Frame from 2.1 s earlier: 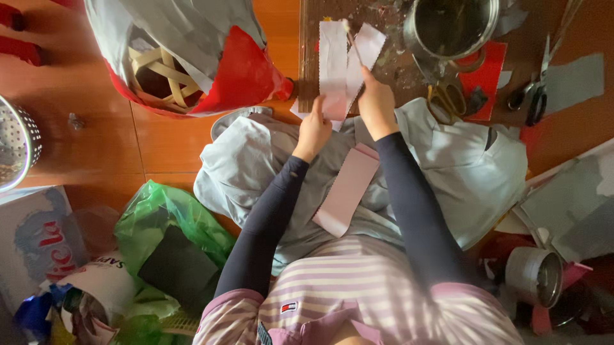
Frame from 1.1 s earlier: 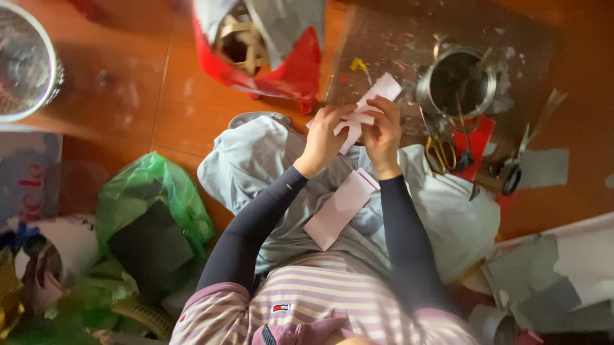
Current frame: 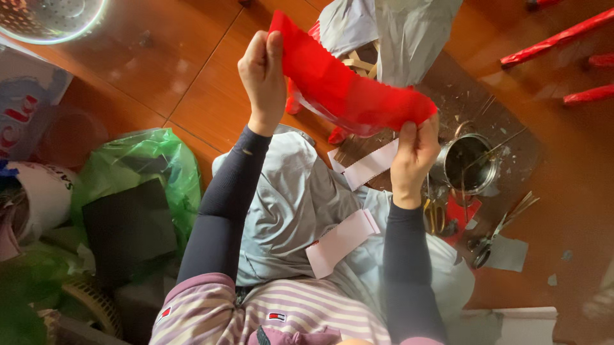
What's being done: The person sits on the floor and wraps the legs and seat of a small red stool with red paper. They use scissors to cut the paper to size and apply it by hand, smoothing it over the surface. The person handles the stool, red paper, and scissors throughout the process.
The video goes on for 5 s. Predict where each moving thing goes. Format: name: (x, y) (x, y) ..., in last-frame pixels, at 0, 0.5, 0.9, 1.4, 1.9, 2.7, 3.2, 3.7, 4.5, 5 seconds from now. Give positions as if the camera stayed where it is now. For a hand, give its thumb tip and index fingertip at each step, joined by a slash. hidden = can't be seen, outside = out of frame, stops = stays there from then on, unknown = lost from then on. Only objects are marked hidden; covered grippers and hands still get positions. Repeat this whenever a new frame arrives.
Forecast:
glue brush stick: (463, 190) (463, 190) (463, 190) (463, 190) (463, 190) (489, 165) (448, 150) (422, 152) (436, 153) (463, 135)
red paper strip with white back: (350, 90) (368, 86) (371, 83) (418, 57) (406, 61) (434, 89) stops
red paper strip with white back: (374, 163) (374, 163) (374, 163) (374, 163) (374, 163) (408, 146) (407, 135) (403, 135) (393, 142) (405, 135)
left hand: (276, 31)/(276, 55) (319, 25)/(319, 25) (313, 23)/(329, 14) (302, 42)/(319, 18) (294, 35)/(304, 12) (375, 159)/(373, 150) (386, 154)/(381, 147) (380, 155)/(381, 159) (375, 153)/(379, 156) (373, 165)/(382, 160)
right hand: (410, 120)/(408, 109) (408, 110)/(411, 108) (390, 112)/(406, 91) (398, 97)/(423, 63) (391, 104)/(412, 76) (459, 192)/(471, 184) (437, 181)/(439, 170) (414, 192)/(416, 176) (423, 189)/(426, 173) (439, 176)/(449, 159)

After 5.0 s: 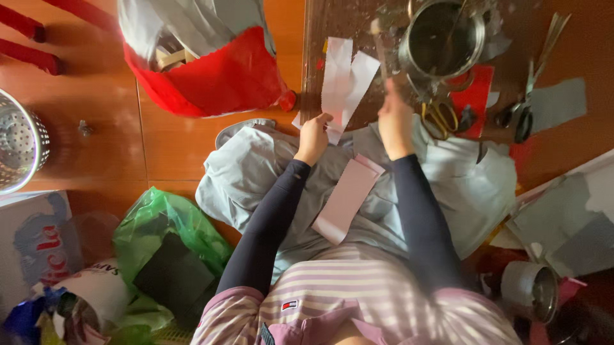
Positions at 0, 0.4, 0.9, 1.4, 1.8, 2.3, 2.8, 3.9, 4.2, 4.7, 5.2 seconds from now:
glue brush stick: (381, 55) (451, 104) (451, 104) (451, 104) (451, 104) (451, 104) (451, 104) (457, 61) (464, 63) (429, 66) (368, 80)
red paper strip with white back: (336, 81) (342, 90) (251, 120) (197, 82) (225, 63) (230, 51) (226, 62) (229, 54) stops
left hand: (322, 128)/(329, 118) (344, 125)/(349, 117) (175, 129)/(171, 126) (82, 56)/(114, 71) (134, 20)/(143, 51) (170, 18)/(167, 41) (145, 55)/(149, 31) (275, 137)/(269, 122) (344, 113)/(327, 99) (331, 114)/(323, 108) (335, 110)/(329, 108)
right hand: (391, 105)/(392, 82) (381, 118)/(382, 95) (362, 81)/(356, 77) (320, 53)/(329, 83) (321, 56)/(323, 79) (304, 59)/(308, 56) (304, 69)/(317, 26) (429, 85)/(442, 71) (463, 93)/(466, 74) (420, 111)/(409, 115) (390, 114)/(382, 98)

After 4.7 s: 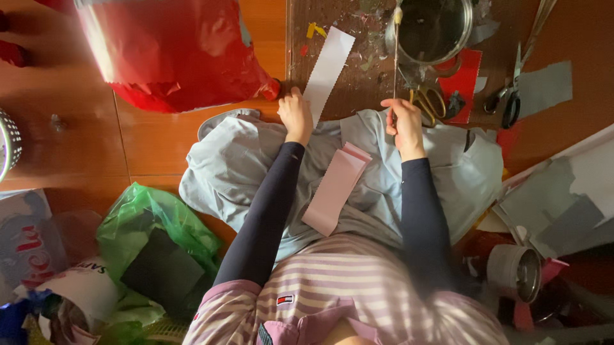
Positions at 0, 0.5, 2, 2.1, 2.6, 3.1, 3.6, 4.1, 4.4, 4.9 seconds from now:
glue brush stick: (396, 53) (335, 67) (350, 53) (360, 53) (426, 99) stops
red paper strip with white back: (326, 74) (320, 75) (327, 66) (327, 68) (310, 96) (129, 223) outside (9, 55) (47, 43) (4, 80)
left hand: (308, 103)/(299, 98) (311, 99)/(304, 97) (311, 112)/(308, 94) (312, 119)/(317, 103) (320, 116)/(319, 111) (195, 118)/(186, 111) outside outside/(117, 3) outside (112, 6)/(153, 1)
right hand: (395, 99)/(384, 103) (365, 103)/(356, 85) (360, 98)/(358, 76) (369, 89)/(368, 74) (406, 94)/(399, 87) (331, 75)/(323, 73) outside/(259, 17) (266, 21)/(276, 37) (263, 22)/(259, 33) (244, 49)/outside

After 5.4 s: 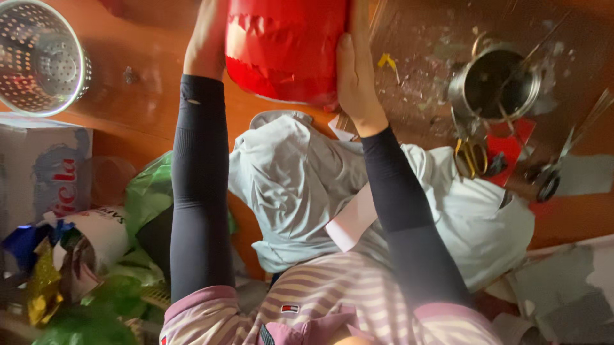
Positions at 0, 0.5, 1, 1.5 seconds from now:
stack of pale pink paper strips: (353, 218) (353, 218) (368, 187) (393, 187)
left hand: (228, 1)/(248, 3) (195, 39)/(198, 38) (376, 156)/(379, 145) (403, 163)/(410, 154)
right hand: (346, 36)/outside (387, 108)/(386, 97) (399, 175)/(408, 155) (430, 163)/(433, 150)

